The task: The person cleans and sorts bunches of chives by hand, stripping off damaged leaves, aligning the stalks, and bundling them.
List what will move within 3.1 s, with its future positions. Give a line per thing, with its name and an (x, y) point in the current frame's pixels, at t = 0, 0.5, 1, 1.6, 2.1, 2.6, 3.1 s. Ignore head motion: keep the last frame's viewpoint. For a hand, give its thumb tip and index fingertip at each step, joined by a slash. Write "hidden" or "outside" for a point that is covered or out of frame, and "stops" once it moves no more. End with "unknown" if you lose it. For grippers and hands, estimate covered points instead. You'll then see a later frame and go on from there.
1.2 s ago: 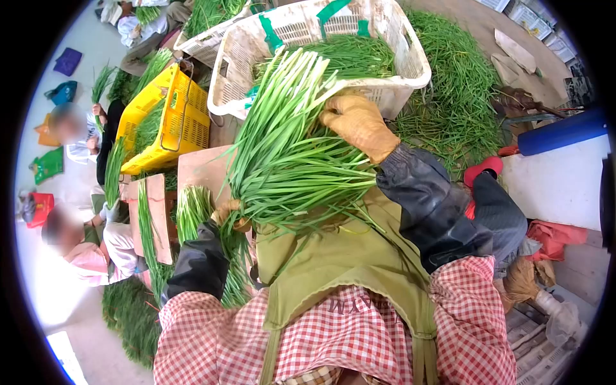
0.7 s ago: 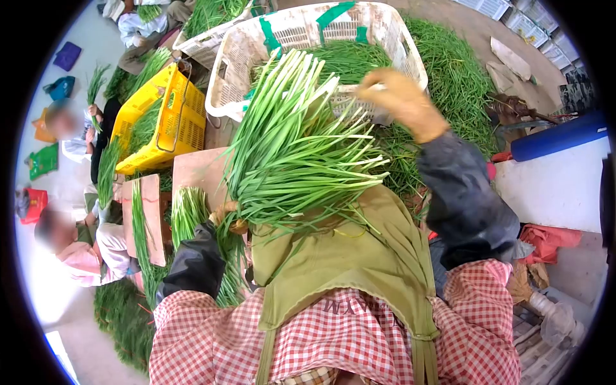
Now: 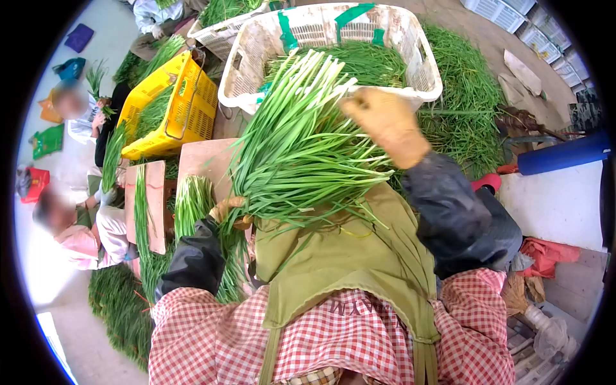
left hand: (241, 199)/(243, 221) (238, 205)/(248, 219) (240, 207)/(251, 225) (243, 211)/(251, 230) (242, 211)/(253, 228) (243, 219)/(253, 227) (237, 218)/(254, 235)
right hand: (346, 102)/(357, 102) (356, 263)/(354, 265) (310, 140)/(321, 139) (450, 112)/(445, 116) (369, 111)/(371, 108) (410, 131)/(419, 127) (413, 133)/(406, 135)

